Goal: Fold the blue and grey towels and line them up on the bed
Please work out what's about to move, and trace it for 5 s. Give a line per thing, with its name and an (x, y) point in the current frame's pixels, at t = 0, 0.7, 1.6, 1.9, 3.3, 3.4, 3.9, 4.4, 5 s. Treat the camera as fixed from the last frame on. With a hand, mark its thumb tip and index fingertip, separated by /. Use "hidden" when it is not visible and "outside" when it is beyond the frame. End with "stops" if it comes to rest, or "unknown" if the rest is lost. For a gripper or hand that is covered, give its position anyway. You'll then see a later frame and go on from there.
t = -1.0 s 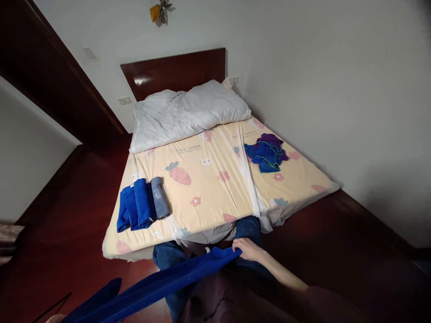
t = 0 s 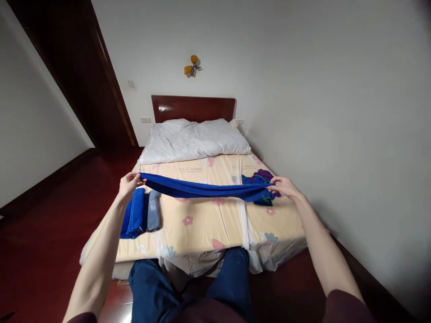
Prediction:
blue towel: (205, 190) (212, 202) (211, 224) (214, 188) (212, 220) (212, 220) (206, 223) (212, 221) (212, 216)
left hand: (143, 173)/(141, 175) (147, 179)/(145, 180) (153, 199)/(150, 199) (156, 174)/(155, 174) (161, 237)/(162, 238) (168, 224)/(168, 224) (170, 202)/(170, 202) (171, 199)/(170, 200) (207, 213)/(208, 205)
right hand: (265, 187)/(272, 184) (276, 184)/(279, 183) (271, 196)/(273, 195) (271, 176)/(271, 176) (268, 228)/(267, 225) (261, 220)/(261, 216) (245, 201)/(246, 199) (254, 197)/(254, 197) (208, 211)/(206, 204)

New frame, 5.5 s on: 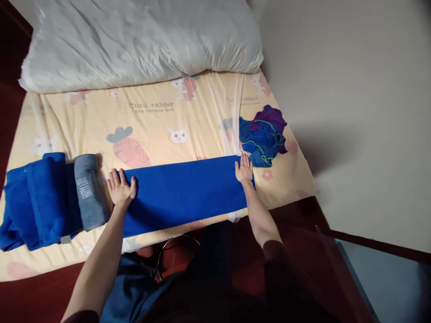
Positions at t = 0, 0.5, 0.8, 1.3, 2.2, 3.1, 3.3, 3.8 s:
left hand: (134, 177)/(120, 168) (155, 184)/(146, 170) (181, 202)/(179, 188) (134, 215)/(122, 202) (146, 284)/(151, 274) (142, 286)/(147, 276) (146, 284)/(153, 275) (176, 179)/(178, 176)
right hand: (239, 162)/(244, 154) (214, 170)/(221, 159) (179, 199)/(180, 185) (247, 188)/(252, 178) (196, 267)/(194, 260) (197, 225)/(192, 224) (197, 220)/(192, 219) (196, 222)/(193, 219)

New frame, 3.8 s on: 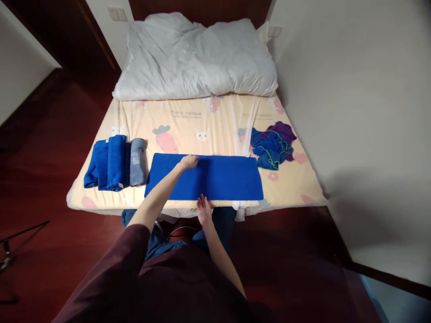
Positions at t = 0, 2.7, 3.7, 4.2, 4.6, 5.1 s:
blue towel: (204, 177) (194, 147) (164, 162) (171, 200) (181, 177) (180, 154)
left hand: (196, 161)/(198, 160) (143, 99)/(148, 109) (85, 131)/(94, 120) (90, 175)/(102, 164) (132, 141)/(132, 139) (141, 184)/(144, 176)
right hand: (206, 197)/(203, 195) (249, 140)/(243, 153) (218, 147)/(225, 136) (238, 177)/(238, 167) (219, 137)/(224, 137) (216, 184)/(218, 180)

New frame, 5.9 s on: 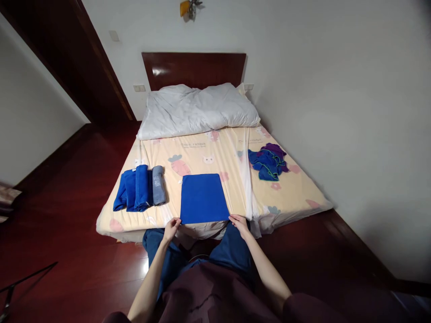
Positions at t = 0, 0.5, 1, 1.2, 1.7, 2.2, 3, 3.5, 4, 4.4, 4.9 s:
left hand: (181, 220)/(181, 222) (184, 203)/(183, 207) (184, 181)/(183, 185) (184, 176)/(183, 179) (183, 175)/(183, 175) (188, 177)/(186, 177) (186, 170)/(185, 171) (199, 176)/(199, 171) (197, 175)/(192, 169) (204, 185)/(203, 179) (201, 200)/(199, 191)
right hand: (229, 217)/(229, 216) (225, 200)/(226, 201) (217, 180)/(220, 181) (216, 175)/(219, 177) (219, 173)/(219, 174) (215, 175)/(217, 175) (218, 169)/(219, 170) (199, 175)/(198, 171) (217, 173)/(218, 168) (203, 186)/(203, 178) (207, 195)/(207, 187)

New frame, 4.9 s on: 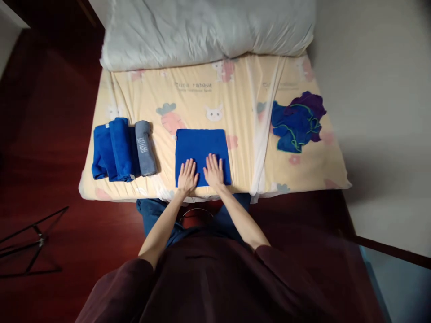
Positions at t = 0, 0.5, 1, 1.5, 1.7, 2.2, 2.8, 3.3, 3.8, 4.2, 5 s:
left hand: (198, 174)/(196, 162) (178, 194)/(175, 182) (178, 187)/(186, 178) (173, 190)/(179, 183) (173, 188)/(178, 183) (176, 187)/(179, 185) (175, 184)/(176, 185) (174, 181)/(175, 180) (175, 182)/(172, 179) (184, 196)/(188, 187) (184, 188)/(187, 176)
right hand: (205, 168)/(206, 157) (221, 186)/(224, 175) (225, 184)/(219, 178) (230, 189)/(223, 184) (229, 190)/(222, 182) (229, 187)/(222, 180) (227, 178)/(228, 177) (227, 177)/(228, 176) (226, 175)/(228, 175) (215, 192)/(211, 185) (217, 185)/(215, 173)

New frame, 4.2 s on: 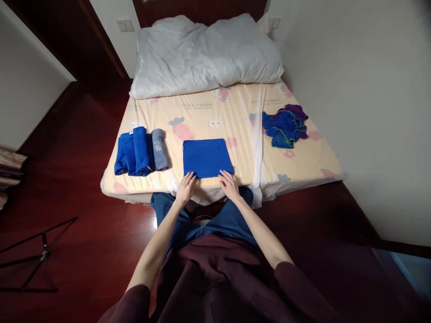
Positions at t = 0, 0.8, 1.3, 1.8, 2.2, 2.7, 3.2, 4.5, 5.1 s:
blue towel: (207, 158) (207, 158) (206, 160) (206, 167) (207, 164) (207, 165) (207, 166) (207, 171) (207, 173)
left hand: (193, 185)/(197, 177) (193, 180)/(195, 171) (185, 184)/(192, 176) (184, 183)/(186, 181) (184, 178)/(183, 181) (184, 177)/(183, 181) (184, 179)/(183, 178) (183, 188)/(188, 179) (184, 179)/(184, 181)
right hand: (222, 181)/(218, 175) (222, 177)/(220, 167) (227, 179)/(222, 171) (234, 181)/(227, 175) (231, 173)/(233, 178) (231, 172)/(233, 177) (231, 172)/(233, 175) (232, 183)/(227, 175) (231, 175)/(232, 178)

